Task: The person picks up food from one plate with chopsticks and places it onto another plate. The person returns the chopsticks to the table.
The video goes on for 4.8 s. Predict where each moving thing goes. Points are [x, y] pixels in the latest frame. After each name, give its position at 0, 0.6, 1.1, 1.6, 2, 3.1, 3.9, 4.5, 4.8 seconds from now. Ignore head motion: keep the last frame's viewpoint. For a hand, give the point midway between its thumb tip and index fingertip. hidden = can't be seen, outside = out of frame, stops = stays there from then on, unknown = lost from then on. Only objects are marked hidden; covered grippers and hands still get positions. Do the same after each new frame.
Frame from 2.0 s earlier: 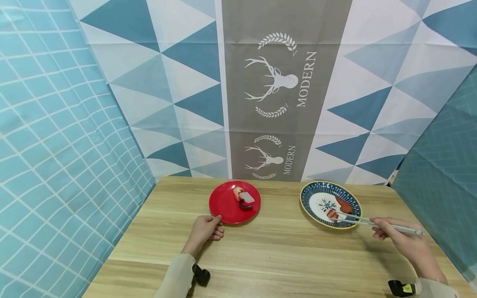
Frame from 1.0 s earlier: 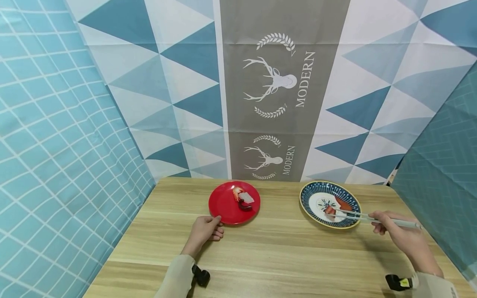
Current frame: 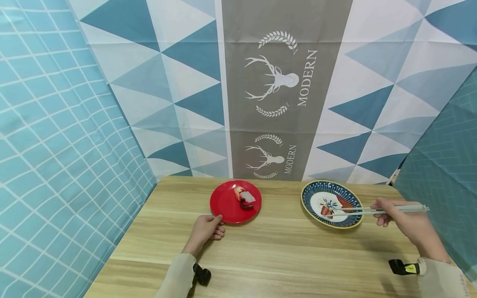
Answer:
pale green chopsticks: [377, 210] [371, 209] [365, 206] [363, 204] [360, 202] [352, 202] [348, 201] stops
striped pork belly piece: [326, 212] [321, 211] [317, 209] [315, 206] [312, 205] [306, 206] [302, 205] [299, 204] [299, 204]
right hand: [373, 206] [367, 203] [363, 200] [359, 198] [356, 197] [349, 198] [345, 196] stops

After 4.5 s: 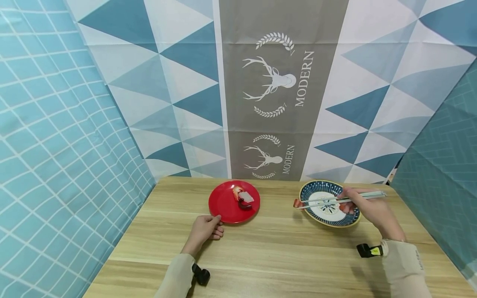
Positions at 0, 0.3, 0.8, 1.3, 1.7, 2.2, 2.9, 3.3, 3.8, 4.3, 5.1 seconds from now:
pale green chopsticks: [342, 199] [341, 200] [338, 200] [335, 199] [333, 199] [331, 197] [326, 198] [323, 198] [319, 197] [316, 196] [313, 197]
striped pork belly piece: [297, 204] [297, 204] [295, 205] [293, 205] [291, 205] [289, 204] [285, 205] [282, 206] [280, 206] [276, 206] [274, 205]
right hand: [340, 195] [339, 195] [336, 195] [332, 195] [331, 194] [328, 193] [324, 193] [321, 194] [317, 192] [314, 191] [311, 191]

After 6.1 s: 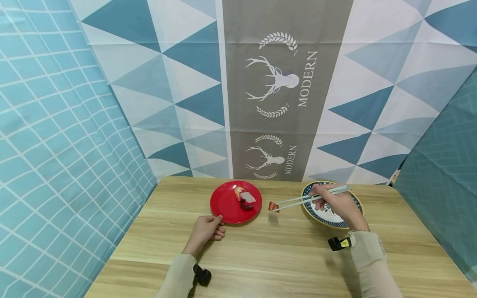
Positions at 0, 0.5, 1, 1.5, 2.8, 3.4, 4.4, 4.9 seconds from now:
pale green chopsticks: [312, 198] [308, 199] [306, 198] [303, 197] [297, 198] [296, 197] [289, 197] [287, 198]
striped pork belly piece: [273, 207] [271, 209] [269, 208] [266, 208] [263, 208] [260, 208] [256, 208] [253, 208]
right hand: [310, 193] [307, 194] [305, 194] [302, 193] [295, 192] [292, 192] [286, 194] [283, 193]

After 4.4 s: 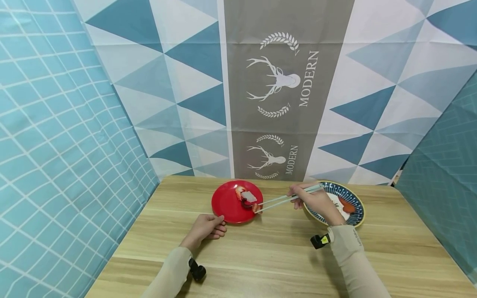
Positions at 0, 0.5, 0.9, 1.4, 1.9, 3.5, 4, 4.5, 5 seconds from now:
pale green chopsticks: [290, 197] [287, 197] [284, 196] [282, 197] [279, 197] [273, 199] stops
striped pork belly piece: [256, 208] [254, 207] [252, 207] [250, 208] [249, 208] [244, 210] stops
right hand: [287, 193] [284, 193] [282, 192] [279, 193] [276, 193] [269, 197] [266, 198] [265, 200] [269, 199]

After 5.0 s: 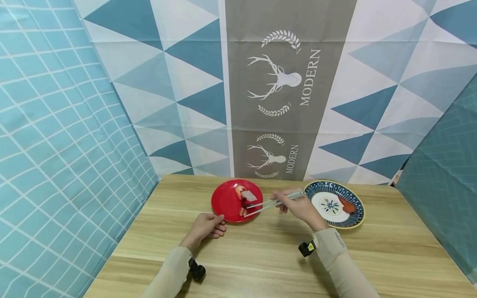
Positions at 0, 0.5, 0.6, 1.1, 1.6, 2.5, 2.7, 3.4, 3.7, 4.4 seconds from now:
pale green chopsticks: [274, 203] [287, 200] [291, 200] [313, 200] [347, 203] [393, 213] [391, 211] [372, 208] [372, 209] [367, 209]
brown chicken drumstick: [347, 206] [347, 206] [347, 206] [347, 206] [347, 206] [347, 206] [347, 206] [338, 207] [337, 207] [343, 207]
right hand: [270, 199] [287, 195] [291, 196] [314, 196] [348, 199] [387, 206] [389, 204] [372, 203] [368, 204] [365, 204]

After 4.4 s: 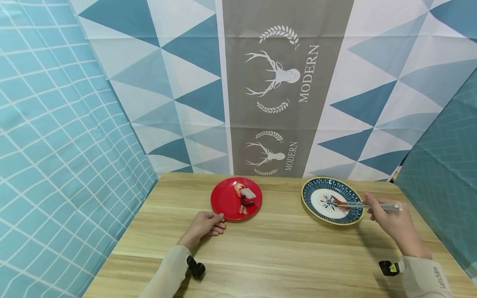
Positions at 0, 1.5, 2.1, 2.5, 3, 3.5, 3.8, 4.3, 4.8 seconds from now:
pale green chopsticks: [366, 205] [378, 205] [379, 206] [382, 203] [370, 201] [374, 201] [381, 202] [372, 199] [363, 198]
brown chicken drumstick: [341, 204] [345, 207] [346, 208] [346, 204] [346, 203] [345, 200] [342, 198] [340, 196] [330, 194]
right hand: [364, 201] [380, 197] [384, 198] [382, 196] [368, 194] [378, 194] [383, 192] [374, 191] [361, 194]

